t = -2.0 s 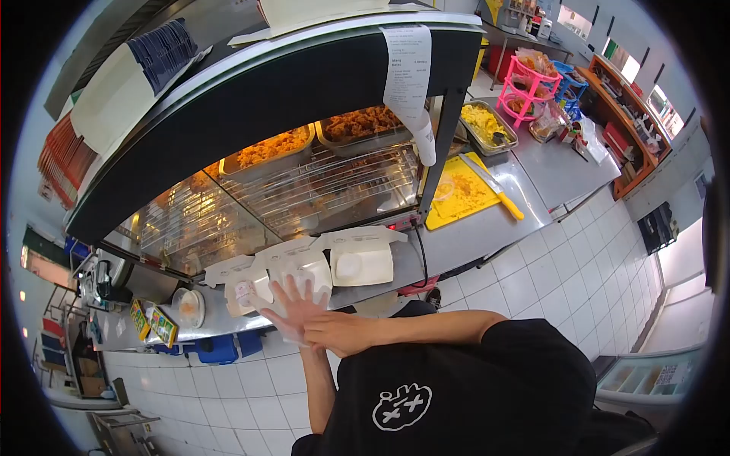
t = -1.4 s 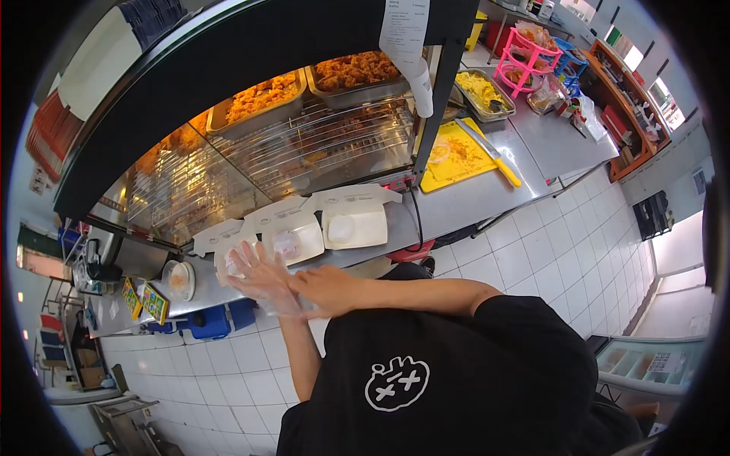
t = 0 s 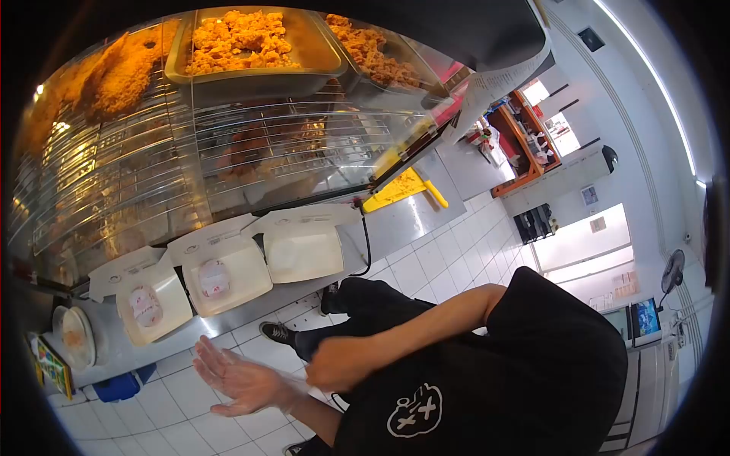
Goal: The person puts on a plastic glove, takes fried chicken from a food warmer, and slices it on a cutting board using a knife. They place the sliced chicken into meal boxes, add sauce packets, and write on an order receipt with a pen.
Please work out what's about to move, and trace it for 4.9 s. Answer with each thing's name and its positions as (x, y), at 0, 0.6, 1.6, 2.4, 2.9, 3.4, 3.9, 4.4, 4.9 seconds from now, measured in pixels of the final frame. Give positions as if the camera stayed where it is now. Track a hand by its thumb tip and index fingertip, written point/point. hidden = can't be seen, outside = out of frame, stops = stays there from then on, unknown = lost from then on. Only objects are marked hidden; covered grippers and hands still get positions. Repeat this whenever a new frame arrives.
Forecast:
sliding glass warmer door: (114, 177) (114, 177) (72, 198) (195, 166) (195, 166) (195, 166) (195, 166) (195, 166) (202, 171)
left hand: (210, 407)/(190, 358) (162, 399)/(144, 344) (28, 260)/(25, 263) unknown
right hand: (324, 392)/(324, 381) (333, 394)/(336, 385) (374, 297)/(374, 299) (364, 279)/(363, 280) (373, 287)/(370, 288) (363, 287)/(361, 288) (372, 298)/(369, 299) (348, 281)/(344, 276) (133, 271)/(119, 202)

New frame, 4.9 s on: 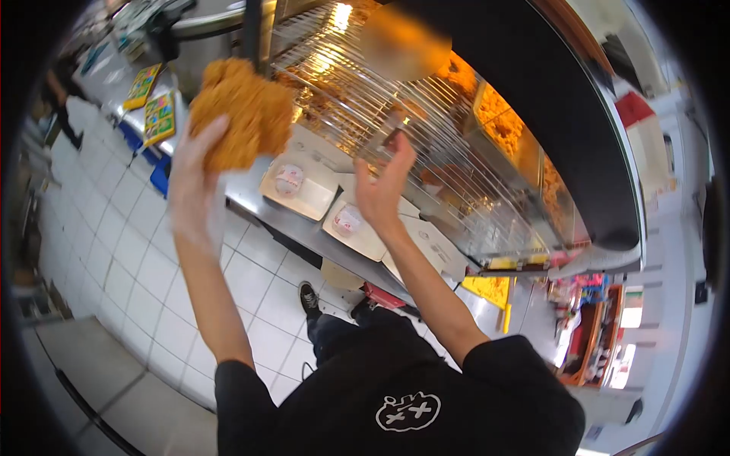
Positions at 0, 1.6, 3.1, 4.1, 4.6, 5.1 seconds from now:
yellow-handled knife: (509, 306) (518, 294) (514, 294) (509, 296) (511, 297) (508, 291)
breaded fried chicken cutlet: (234, 114) (517, 228) stops
left hand: (220, 122)/(227, 98) (527, 234)/(514, 219) (504, 277)/(498, 269) (493, 262)/(486, 257) (496, 273)/(490, 270) (493, 274)/(489, 270)
right hand: (361, 162)/(399, 130) (510, 324)/(513, 320) (515, 321)/(513, 318) (509, 327)/(510, 324) (519, 323)/(522, 319) (523, 318)/(523, 315)

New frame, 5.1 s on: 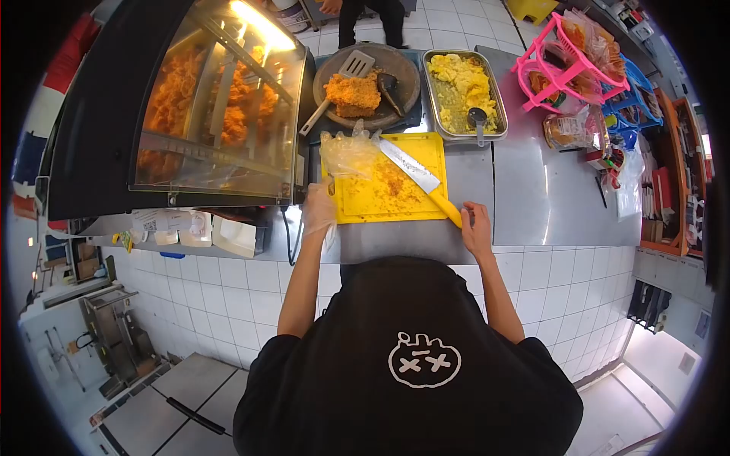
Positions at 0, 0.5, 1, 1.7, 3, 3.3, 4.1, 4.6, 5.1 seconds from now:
yellow-handled knife: (421, 179) (421, 179) (421, 179) (421, 179) (461, 188) (440, 186) (423, 184) stops
breaded fried chicken cutlet: (352, 93) (352, 93) (366, 93) (353, 94) (405, 168) (399, 180) stops
loose clear plastic glove: (349, 153) (349, 153) (349, 153) (332, 148) (347, 134) stops
left hand: (327, 185)/(327, 181) (330, 182)/(327, 183) (363, 82)/(355, 78) (347, 137)/(342, 133) (414, 184)/(405, 142) (399, 181)/(381, 160) (389, 143)/(383, 148) (386, 142)/(381, 141) (381, 145)/(378, 139)
right hand: (465, 212)/(466, 205) (475, 219)/(473, 215) (477, 218)/(476, 213) (474, 217)/(476, 210) (482, 230)/(482, 240) (474, 220)/(482, 223) (453, 191)/(464, 186) (450, 193)/(459, 187) (451, 202)/(463, 195)

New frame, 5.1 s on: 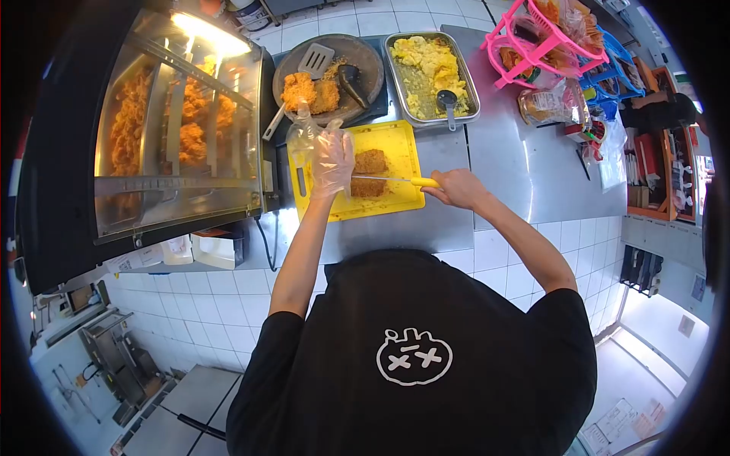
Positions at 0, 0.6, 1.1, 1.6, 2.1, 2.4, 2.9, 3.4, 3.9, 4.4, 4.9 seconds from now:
yellow-handled knife: (394, 179) (391, 186) (389, 184) (389, 193) (388, 189) (396, 168) (390, 167) (390, 159) (391, 156) (391, 154) (424, 181)
left hand: (346, 141)/(342, 136) (355, 147)/(350, 143) (348, 143)/(344, 138) (352, 156)/(349, 153) (349, 155)/(343, 155) (341, 140)/(341, 129) (347, 139)/(345, 126) (338, 137)/(337, 120) (344, 137)/(344, 118) (344, 125)/(341, 130) (388, 201)/(391, 165)
right hand: (425, 192)/(438, 183) (419, 200)/(430, 194) (420, 195)/(434, 187) (418, 205)/(429, 198) (418, 201)/(428, 193) (426, 178)/(439, 168) (421, 173)/(430, 166) (423, 169)/(436, 159) (423, 160)/(433, 152) (426, 160)/(438, 152) (447, 223)/(445, 242)

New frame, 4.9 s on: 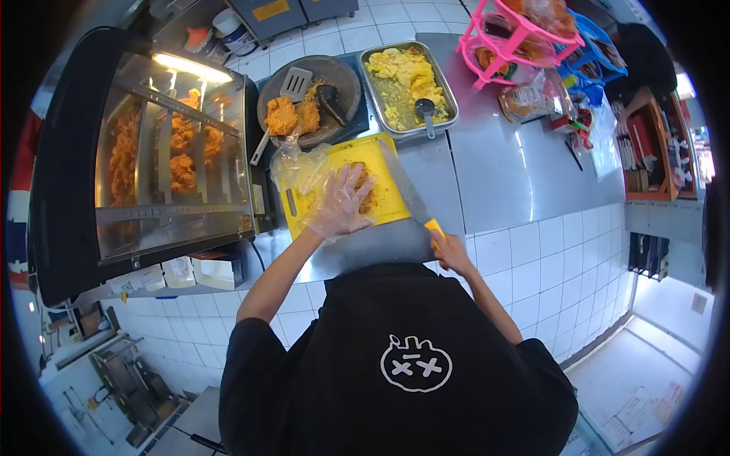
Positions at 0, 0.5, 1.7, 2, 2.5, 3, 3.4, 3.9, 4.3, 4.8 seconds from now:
yellow-handled knife: (408, 192) (377, 213) (383, 190) (383, 194) (385, 193) (395, 189) (394, 181) (401, 176) (378, 185) (378, 192)
breaded fried chicken cutlet: (363, 189) (362, 174) (208, 286) (222, 268) stops
breaded fried chicken cutlet: (308, 116) (308, 116) (308, 116) (308, 116) (308, 116) (308, 116) (308, 116) (318, 132) (353, 188) (353, 192)
bright orange fried chicken piece: (281, 115) (281, 115) (281, 115) (281, 115) (281, 115) (281, 115) (284, 106) (298, 118) stops
left hand: (372, 214)/(371, 179) (380, 179)/(356, 154) (188, 288)/(197, 272) (220, 256)/(220, 253) (212, 261)/(213, 261) (240, 241)/(237, 236) (291, 110)/(261, 98) (335, 148)/(304, 121) (365, 197)/(340, 182) (337, 159)/(336, 156)
right hand: (434, 231)/(435, 250) (389, 238)/(394, 253) (417, 227)/(418, 245) (418, 231)/(420, 249) (417, 229)/(419, 246) (422, 226)/(423, 243) (423, 225)/(424, 238) (434, 225)/(436, 229) (423, 210)/(431, 207) (412, 196)/(418, 188)

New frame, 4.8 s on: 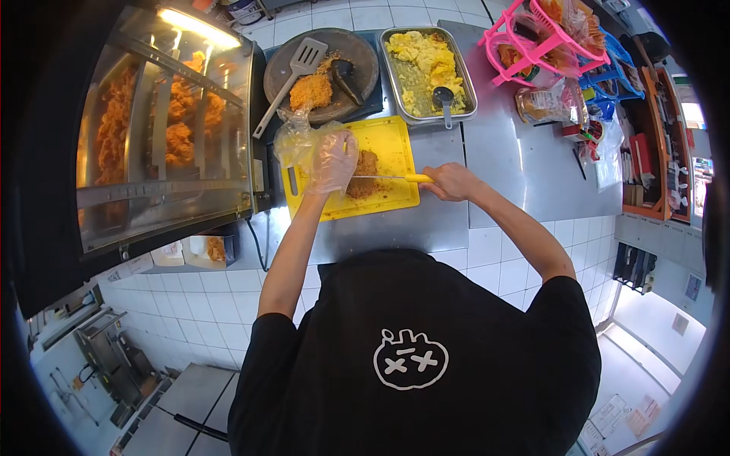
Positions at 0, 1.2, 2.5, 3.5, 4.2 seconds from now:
yellow-handled knife: (388, 178) (385, 176) (379, 191) (381, 190) (387, 168)
left hand: (351, 140)/(350, 136) (346, 138)/(340, 132) (342, 150)/(340, 145) (338, 148)/(336, 145) (349, 125)/(348, 126)
right hand: (423, 186)/(430, 178) (420, 187)/(422, 178) (415, 202)/(425, 195) (420, 200)/(428, 190) (422, 175)/(430, 167)

